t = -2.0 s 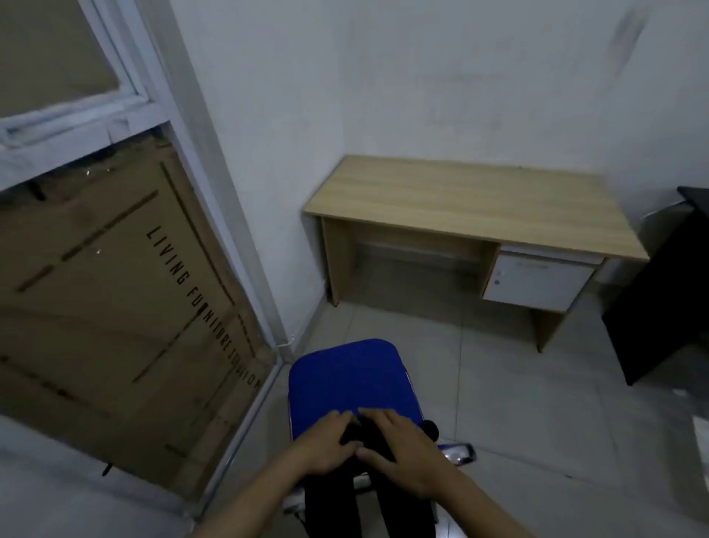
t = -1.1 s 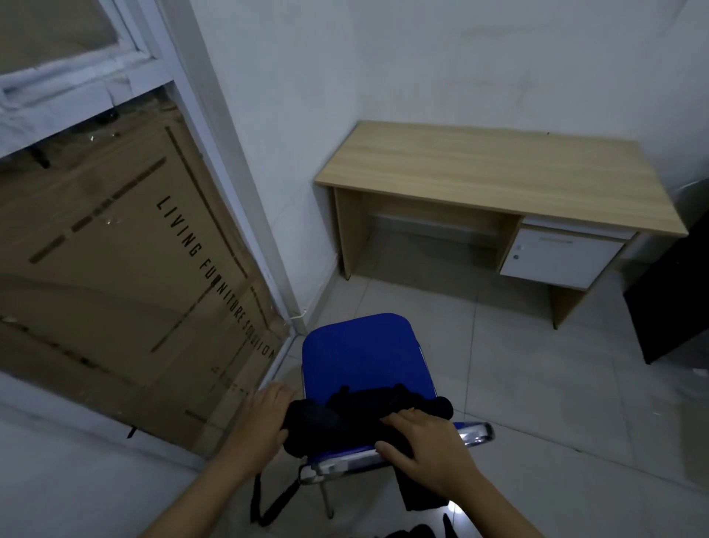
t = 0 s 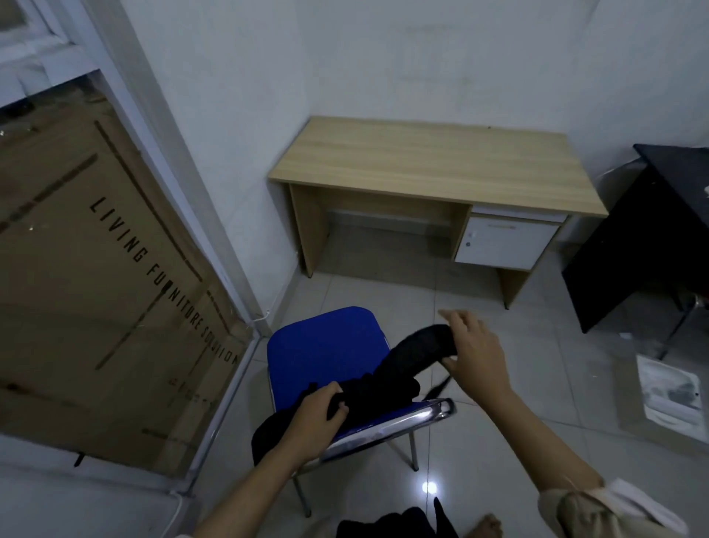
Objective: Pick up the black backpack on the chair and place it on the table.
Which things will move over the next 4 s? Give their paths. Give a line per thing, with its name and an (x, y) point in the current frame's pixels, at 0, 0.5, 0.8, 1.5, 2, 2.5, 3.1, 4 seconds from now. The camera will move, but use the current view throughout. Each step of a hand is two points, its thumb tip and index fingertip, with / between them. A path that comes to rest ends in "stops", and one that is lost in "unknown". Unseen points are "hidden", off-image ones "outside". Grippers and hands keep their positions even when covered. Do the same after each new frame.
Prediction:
black backpack: (357, 399) (358, 403) (360, 395) (485, 279) (590, 223) (575, 195) (553, 111) (522, 120)
left hand: (347, 403)/(344, 411) (349, 390)/(344, 397) (367, 348)/(364, 355) (503, 177)/(509, 181) (639, 133)/(637, 128) (614, 99)/(629, 82) (518, 103)/(502, 96) (499, 87)/(498, 86)
right hand: (440, 358)/(442, 319) (415, 385)/(415, 367) (425, 379)/(424, 361) (529, 292)/(537, 260) (589, 261)/(654, 208) (610, 181)/(622, 160) (606, 84)/(611, 63) (549, 89)/(552, 85)

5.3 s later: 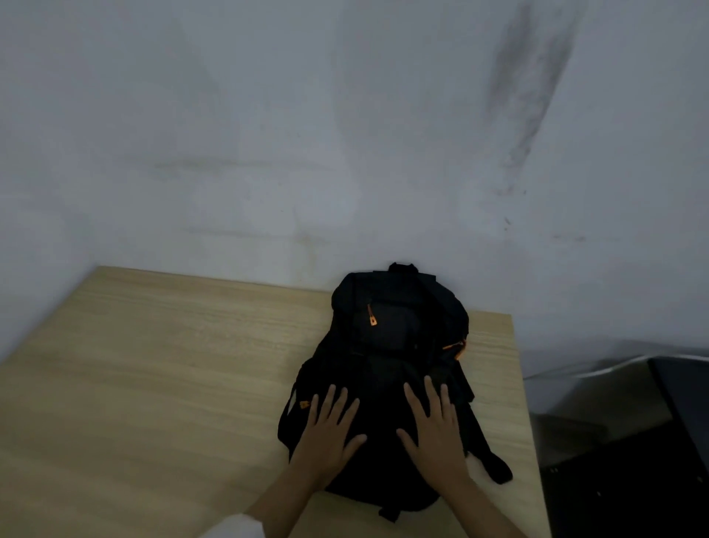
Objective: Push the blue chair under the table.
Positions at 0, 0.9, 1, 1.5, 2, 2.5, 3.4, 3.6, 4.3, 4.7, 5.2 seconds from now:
left hand: (358, 428)/(347, 406) outside outside outside unknown
right hand: (396, 433)/(408, 386) outside outside outside unknown

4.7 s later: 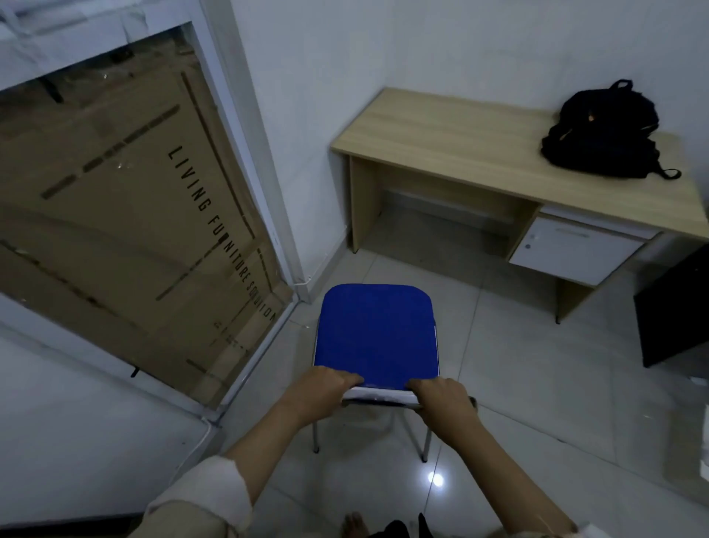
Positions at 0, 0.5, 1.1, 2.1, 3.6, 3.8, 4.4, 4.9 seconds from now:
blue chair: (377, 338) (407, 316) (416, 277) (436, 194) (393, 135) (395, 136) (387, 136) (393, 138)
left hand: (352, 396)/(361, 376) (359, 351)/(371, 337) (367, 311)/(389, 285) (423, 223)/(423, 193) (388, 138)/(390, 129) stops
right hand: (415, 396)/(408, 391) (413, 362)/(415, 353) (397, 315)/(419, 280) (433, 222)/(453, 201) (395, 131)/(412, 119) (398, 133)/(414, 120) (389, 131)/(406, 121) (396, 136)/(409, 125)

